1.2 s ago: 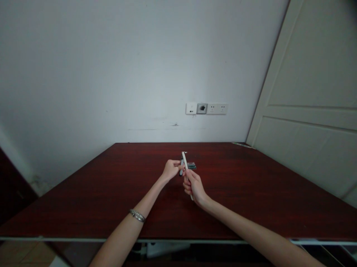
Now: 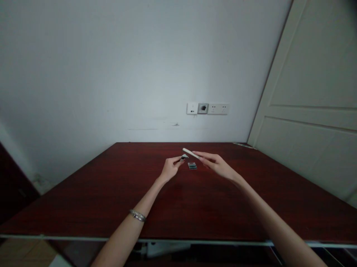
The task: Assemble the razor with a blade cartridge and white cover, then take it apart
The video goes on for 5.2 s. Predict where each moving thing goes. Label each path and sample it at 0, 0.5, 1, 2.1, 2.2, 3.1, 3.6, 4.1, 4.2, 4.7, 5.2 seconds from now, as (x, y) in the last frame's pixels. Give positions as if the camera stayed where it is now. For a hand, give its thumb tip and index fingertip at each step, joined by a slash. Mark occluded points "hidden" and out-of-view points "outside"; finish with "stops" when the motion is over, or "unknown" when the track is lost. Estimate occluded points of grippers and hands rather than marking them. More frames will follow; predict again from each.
grey and black razor handle: (183, 158) (181, 161) (182, 160) (182, 158) (182, 160) (186, 165) (186, 165) (185, 164) (184, 162) (179, 155) (180, 155)
left hand: (184, 161)/(186, 159) (184, 162)/(186, 159) (185, 162)/(187, 159) (184, 162)/(186, 160) (184, 163)/(186, 161) (189, 166)/(191, 168) (189, 166)/(190, 168) (188, 166)/(189, 166) (187, 166)/(187, 165) (182, 161)/(181, 158) (182, 160)/(181, 159)

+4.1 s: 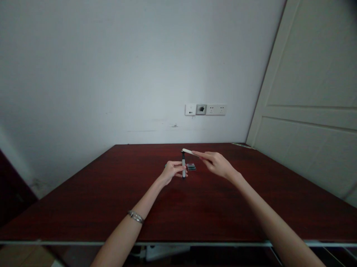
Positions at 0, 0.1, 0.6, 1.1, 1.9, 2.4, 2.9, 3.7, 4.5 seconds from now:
grey and black razor handle: (184, 165) (183, 163) (178, 156) (178, 157) (178, 160) (177, 159) (179, 160) stops
white toothbrush: (196, 155) (197, 152) (191, 156) (196, 154) (190, 147) (191, 148) (194, 149) stops
left hand: (186, 167)/(187, 167) (186, 167)/(186, 166) (180, 162)/(179, 159) (181, 161)/(180, 160) (181, 160)/(181, 162) (180, 160)/(181, 161) (182, 161)/(183, 163) stops
right hand: (202, 159)/(193, 151) (203, 157)/(194, 148) (196, 161)/(188, 151) (198, 158)/(191, 149) (188, 148)/(188, 151) (190, 148)/(190, 151) (194, 149)/(194, 153) stops

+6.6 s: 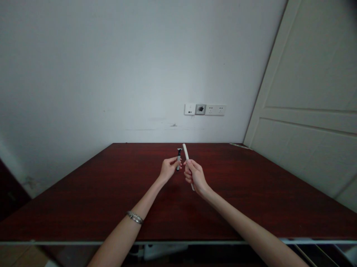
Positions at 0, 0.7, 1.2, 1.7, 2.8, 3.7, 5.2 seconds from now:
white toothbrush: (189, 165) (188, 165) (194, 158) (193, 158) (195, 156) (193, 158) (188, 158)
right hand: (187, 163)/(185, 168) (185, 162)/(184, 168) (197, 160)/(188, 151) (196, 161)/(187, 155) (197, 159)/(188, 152) (195, 160)/(187, 154) (189, 159)/(182, 151)

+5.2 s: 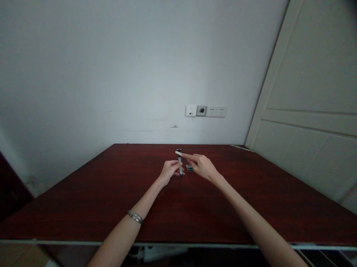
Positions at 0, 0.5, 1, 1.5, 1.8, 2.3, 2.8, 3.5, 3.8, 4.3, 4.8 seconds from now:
white toothbrush: (189, 159) (189, 158) (190, 157) (193, 152) (190, 149) (192, 147) (191, 149) (196, 147) (194, 164) (189, 169) (186, 172)
left hand: (183, 163)/(183, 166) (179, 163)/(176, 166) (180, 163)/(176, 166) (181, 161)/(180, 163) (182, 161)/(181, 163) (182, 162)/(181, 166) (181, 162)/(180, 165) (181, 161)/(181, 164) (179, 160)/(180, 160) (178, 160)/(180, 159) (179, 161)/(181, 163)
right hand: (190, 160)/(183, 152) (190, 158)/(184, 151) (191, 158)/(186, 151) (194, 153)/(189, 147) (191, 150)/(186, 148) (191, 147)/(191, 150) (191, 148)/(190, 151) (195, 146)/(199, 153) (192, 157)/(189, 164) (188, 162)/(187, 169) (185, 162)/(184, 169)

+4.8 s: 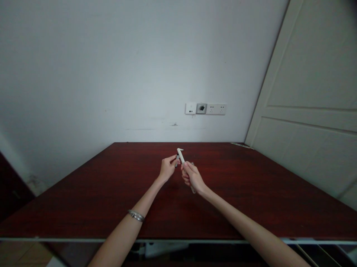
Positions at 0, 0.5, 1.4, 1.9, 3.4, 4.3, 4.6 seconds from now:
white toothbrush: (186, 170) (188, 164) (194, 161) (194, 156) (194, 152) (193, 158) (192, 155)
right hand: (185, 160)/(184, 167) (188, 162)/(187, 171) (197, 162)/(188, 157) (193, 158)/(186, 152) (195, 154)/(189, 147) (194, 159)/(187, 152) (193, 158)/(186, 151)

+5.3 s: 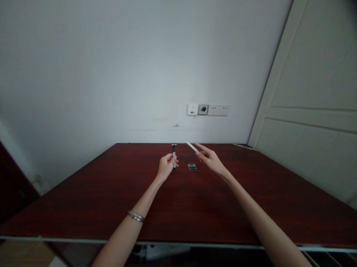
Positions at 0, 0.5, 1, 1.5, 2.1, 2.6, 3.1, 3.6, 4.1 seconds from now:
grey and black razor handle: (174, 156) (171, 156) (173, 157) (174, 158) (174, 159) (175, 159) (176, 159) (179, 164) (178, 162)
white toothbrush: (199, 154) (200, 159) (201, 168) (201, 169) (204, 172) stops
left hand: (177, 157)/(177, 158) (176, 155)/(175, 157) (177, 156)/(177, 158) (177, 158)/(177, 159) (178, 159)/(178, 161) (178, 159)/(178, 161) (178, 160)/(179, 162) (182, 164)/(182, 167) (181, 162)/(181, 165)
right hand: (197, 153)/(194, 144) (197, 156)/(196, 159) (195, 163)/(194, 166) (198, 165)/(196, 167) (202, 167)/(202, 171) (202, 169)/(202, 171) (194, 164)/(192, 164) (193, 166)/(192, 167) (194, 167)/(193, 167)

